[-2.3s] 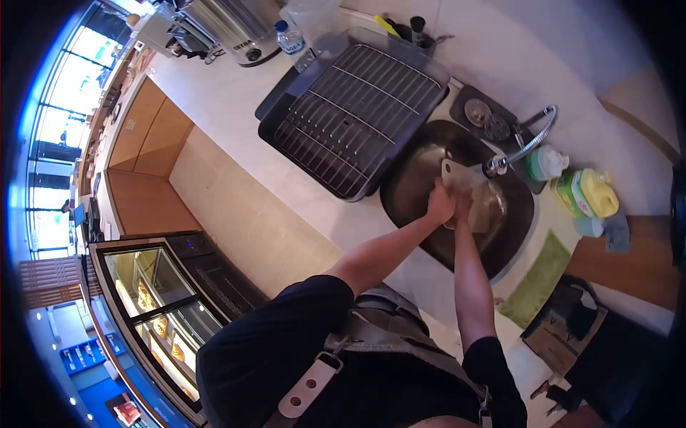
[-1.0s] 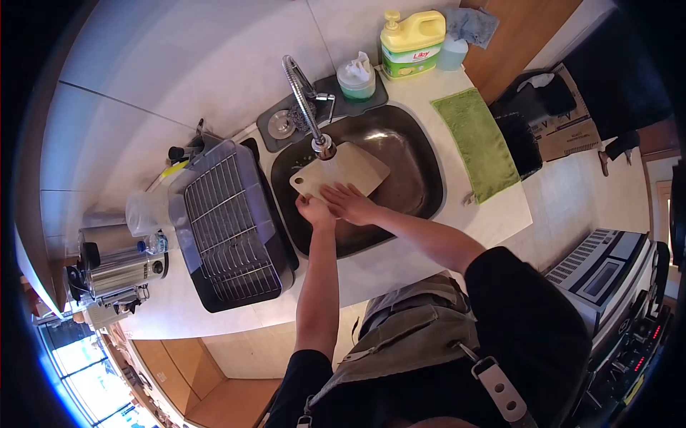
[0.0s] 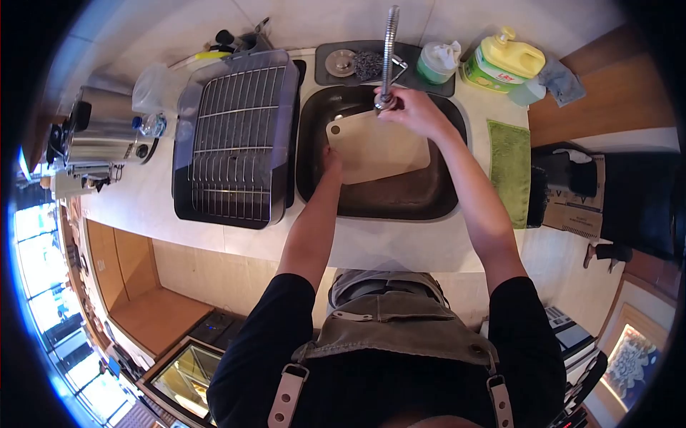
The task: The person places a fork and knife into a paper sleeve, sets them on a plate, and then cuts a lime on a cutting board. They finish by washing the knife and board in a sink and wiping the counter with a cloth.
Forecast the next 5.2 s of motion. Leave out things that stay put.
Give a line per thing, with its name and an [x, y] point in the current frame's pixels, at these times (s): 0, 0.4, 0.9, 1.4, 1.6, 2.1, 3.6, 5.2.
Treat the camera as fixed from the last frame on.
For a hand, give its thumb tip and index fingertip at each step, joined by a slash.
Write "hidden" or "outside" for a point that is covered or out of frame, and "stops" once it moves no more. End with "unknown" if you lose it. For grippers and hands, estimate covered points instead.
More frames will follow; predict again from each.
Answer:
beige cutting board: [378, 147] [379, 145] [386, 137] [398, 147] [390, 156] [302, 156] [164, 164] [165, 163]
left hand: [333, 148]/[333, 143] [334, 146]/[335, 141] [353, 135]/[355, 124] [374, 147]/[391, 140] [339, 157]/[352, 152] [208, 177]/[210, 169] [170, 215]/[165, 217] [369, 146]/[355, 134]
right hand: [380, 118]/[378, 95] [389, 118]/[387, 99] [389, 117]/[388, 94] [388, 115]/[382, 91] [393, 124]/[384, 115] [383, 124]/[374, 125] [404, 127]/[396, 125] [411, 171]/[409, 164]

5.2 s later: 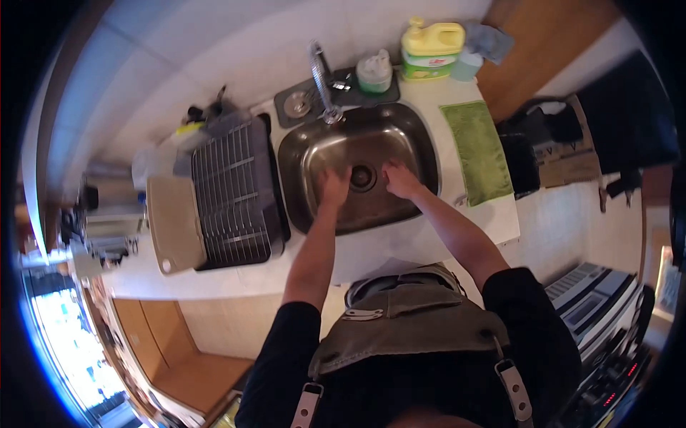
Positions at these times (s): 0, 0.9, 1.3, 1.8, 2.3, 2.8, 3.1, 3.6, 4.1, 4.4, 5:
green cloth: [478, 151] [478, 151] [478, 151] [482, 147] [451, 119] [475, 170] [457, 214] [375, 251] [284, 267] [250, 274] [203, 272]
left hand: [343, 168]/[329, 162] [349, 186]/[353, 177] [356, 206]/[352, 182] [492, 172]/[489, 151] [461, 107]/[446, 89] [489, 175]/[475, 155] [461, 230]/[445, 212] [370, 263]/[353, 248] [286, 284]/[271, 271] [251, 287]/[240, 274] [200, 286]/[191, 273]
right hand: [387, 178]/[383, 173] [376, 186]/[370, 172] [376, 199]/[372, 174] [502, 160]/[507, 140] [460, 112]/[456, 94] [483, 180]/[481, 158] [454, 234]/[451, 213] [379, 269]/[361, 249] [295, 294]/[278, 275] [259, 299]/[244, 279] [204, 298]/[194, 278]

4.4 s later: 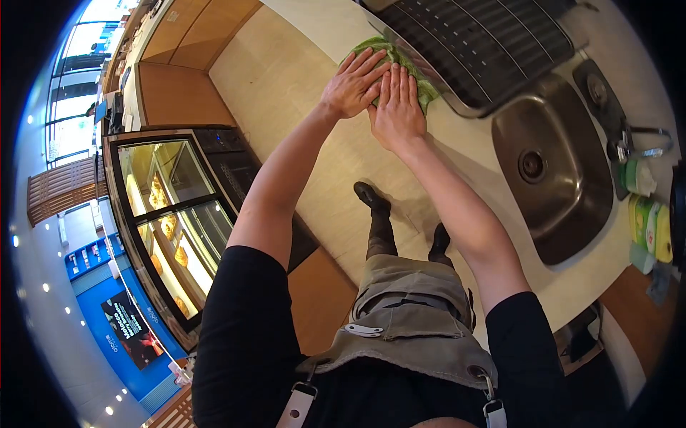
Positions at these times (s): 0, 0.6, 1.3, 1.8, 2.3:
green cloth: [390, 75] [327, 11] outside outside outside
left hand: [383, 85]/[391, 62] [321, 18]/[332, 2] outside outside outside
right hand: [371, 102]/[390, 71] [308, 31]/[328, 7] outside outside outside

